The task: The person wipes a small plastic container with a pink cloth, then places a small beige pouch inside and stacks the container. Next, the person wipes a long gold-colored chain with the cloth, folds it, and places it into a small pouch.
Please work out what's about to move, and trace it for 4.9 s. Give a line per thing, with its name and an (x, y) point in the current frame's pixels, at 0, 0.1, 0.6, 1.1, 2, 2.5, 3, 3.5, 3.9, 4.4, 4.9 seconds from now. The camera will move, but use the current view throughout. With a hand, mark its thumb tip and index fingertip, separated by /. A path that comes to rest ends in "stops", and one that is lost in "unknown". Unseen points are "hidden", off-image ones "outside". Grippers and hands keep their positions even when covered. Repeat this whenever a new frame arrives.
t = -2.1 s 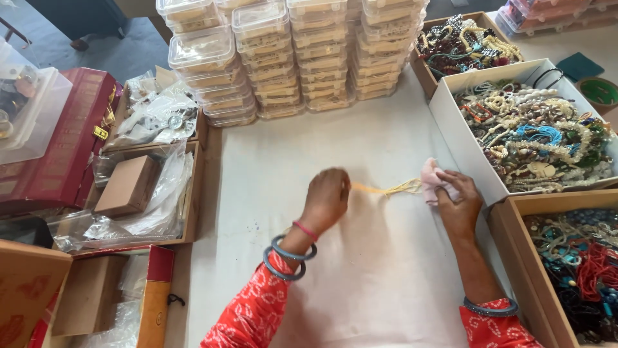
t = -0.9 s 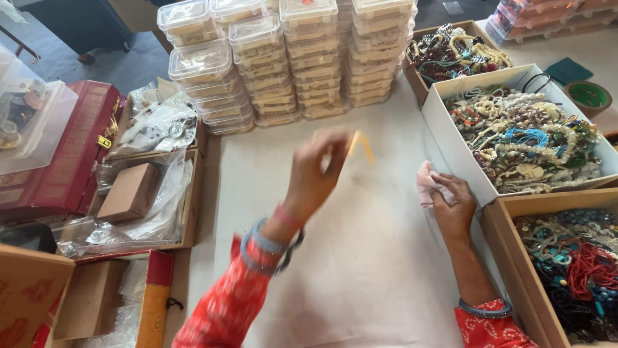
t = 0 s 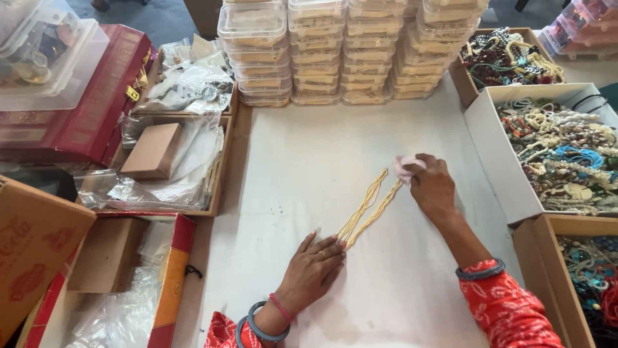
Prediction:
gold multi-strand chain necklace: (367, 211) (362, 213) (362, 217) (363, 218) (368, 217) (371, 214) (374, 213) (375, 211) (372, 234) (372, 209) (367, 197)
pink cloth: (408, 167) (391, 178) (390, 176) (394, 185) (406, 169) (427, 187) (448, 185) (448, 186) (448, 186) (448, 186) (354, 218)
left hand: (339, 266)/(344, 255) (339, 265)/(344, 254) (337, 265)/(344, 251) (336, 264)/(343, 255) (335, 264)/(341, 256) (336, 263)/(342, 254) (333, 260)/(341, 248) (335, 243)/(340, 237) (395, 207)/(387, 203) (369, 203)/(369, 178) (367, 283)/(366, 252)
right hand: (406, 177)/(400, 169) (387, 190)/(387, 179) (390, 191)/(386, 180) (399, 198)/(389, 190) (410, 181)/(398, 171) (425, 203)/(416, 188) (452, 195)/(444, 184) (459, 198)/(449, 183) (459, 197)/(449, 183) (458, 197)/(449, 184) (377, 217)/(360, 213)

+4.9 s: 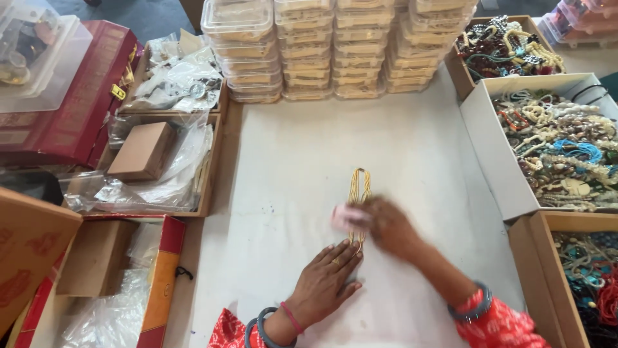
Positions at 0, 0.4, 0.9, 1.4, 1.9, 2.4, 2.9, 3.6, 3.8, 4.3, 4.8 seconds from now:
gold multi-strand chain necklace: (360, 196) (361, 197) (366, 197) (369, 198) (371, 197) (368, 194) (369, 217) (375, 212) (416, 173) (381, 205) (355, 228)
pink cloth: (348, 217) (348, 225) (351, 229) (349, 233) (358, 220) (353, 211) (428, 175) (426, 175) (425, 176) (439, 171) (365, 199)
left hand: (360, 284)/(359, 252) (353, 277)/(358, 254) (353, 275)/(359, 253) (353, 274)/(358, 255) (352, 274)/(358, 256) (351, 274)/(357, 256) (343, 254)/(345, 245) (392, 171)/(393, 168) (420, 142)/(421, 137) (348, 237)/(352, 235) (331, 259)/(337, 255)
right hand: (370, 217)/(353, 212) (367, 219)/(350, 215) (371, 222)/(359, 211) (366, 227)/(357, 215) (369, 221)/(363, 206) (365, 214)/(359, 203) (435, 186)/(428, 171) (433, 185)/(425, 175) (433, 185)/(426, 175) (444, 180)/(442, 168) (369, 212)/(365, 199)

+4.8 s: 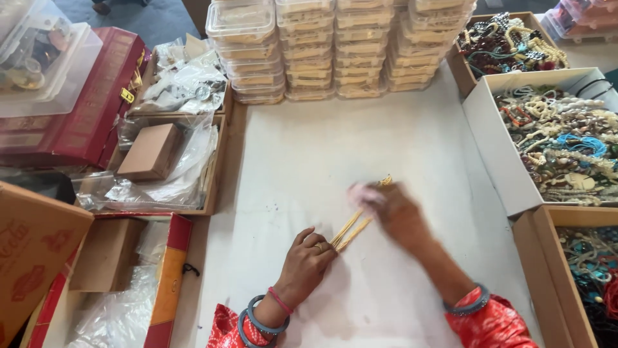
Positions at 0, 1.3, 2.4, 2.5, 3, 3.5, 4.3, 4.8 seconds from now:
gold multi-strand chain necklace: (355, 224) (361, 221) (359, 219) (383, 199) (368, 214) (369, 213) (374, 206) (361, 218)
pink cloth: (364, 196) (389, 190) (376, 198) (338, 230) (414, 177) (417, 181) (357, 210) (367, 201)
right hand: (368, 208)/(365, 196) (395, 204)/(390, 190) (378, 213)/(374, 197) (355, 240)/(346, 223) (421, 191)/(412, 175) (419, 194)/(413, 179) (375, 220)/(355, 212) (380, 218)/(365, 206)

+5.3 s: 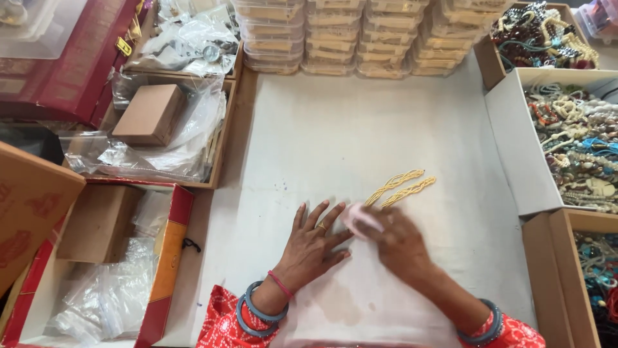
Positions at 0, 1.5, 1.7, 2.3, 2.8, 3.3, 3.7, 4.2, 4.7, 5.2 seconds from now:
gold multi-strand chain necklace: (396, 191) (393, 206) (398, 208) (387, 192) (408, 223) (402, 209) (407, 205) (408, 207) (402, 208) (403, 219)
pink cloth: (361, 219) (546, 244) stops
left hand: (348, 255)/(352, 232) (400, 202)/(398, 176) (402, 193)/(403, 181) (380, 155)/(394, 143) (376, 179)/(387, 162) (380, 189)/(409, 202) (373, 197)/(391, 199) (374, 197)/(390, 198) (379, 206)/(384, 194) (350, 182)/(376, 150)
right hand: (388, 224)/(362, 213) (410, 186)/(411, 181) (419, 183)/(416, 171) (385, 206)/(375, 184) (403, 201)/(397, 197) (413, 183)/(404, 178) (423, 180)/(412, 173) (425, 187)/(414, 179) (420, 195)/(410, 188) (420, 199)/(416, 185)

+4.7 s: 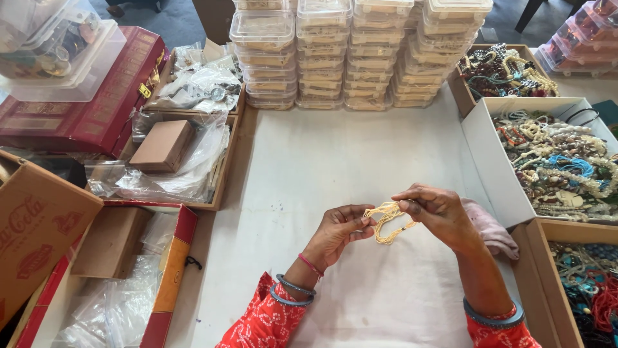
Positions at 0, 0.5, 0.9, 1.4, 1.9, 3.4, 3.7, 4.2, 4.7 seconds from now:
gold multi-strand chain necklace: (388, 219) (382, 223) (366, 213) (380, 168) (357, 135) (393, 204) stops
left hand: (367, 218)/(373, 208) (335, 193)/(356, 164) (356, 173)/(371, 159) (347, 122)/(355, 108) (264, 43)/(271, 28) (352, 193)/(365, 187) (380, 213)/(387, 175) (385, 225)/(383, 193) (369, 207)/(370, 201)
right hand: (402, 205)/(393, 200) (404, 211)/(401, 199) (374, 170)/(363, 158) (388, 184)/(379, 177) (422, 167)/(414, 155) (398, 195)/(393, 186) (397, 199)/(389, 189) (407, 193)/(402, 186) (415, 196)/(408, 189)

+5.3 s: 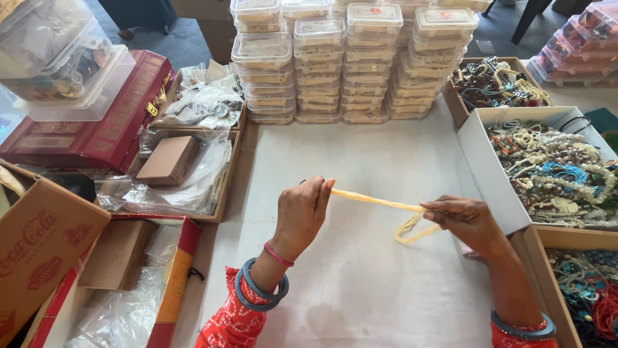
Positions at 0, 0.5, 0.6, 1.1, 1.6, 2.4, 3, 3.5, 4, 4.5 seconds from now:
gold multi-strand chain necklace: (396, 208) (362, 224) (362, 214) (389, 232) (386, 223) (366, 204) (360, 204) (388, 229) (363, 200) (354, 199)
left hand: (333, 180)/(321, 196) (366, 189)/(351, 197) (357, 186)/(346, 194) (355, 217)/(361, 186) (359, 220)/(377, 220) (342, 194)/(354, 187) (355, 196)/(361, 184) (373, 222)/(386, 229) (346, 198)/(364, 205) (350, 194)/(356, 186)
right hand: (428, 219)/(421, 206) (365, 213)/(359, 189) (362, 215)/(354, 193) (375, 216)/(367, 208) (388, 207)/(379, 198) (382, 222)/(380, 212) (375, 241)/(370, 230) (385, 222)/(380, 212) (394, 213)/(387, 207) (380, 234)/(376, 225)

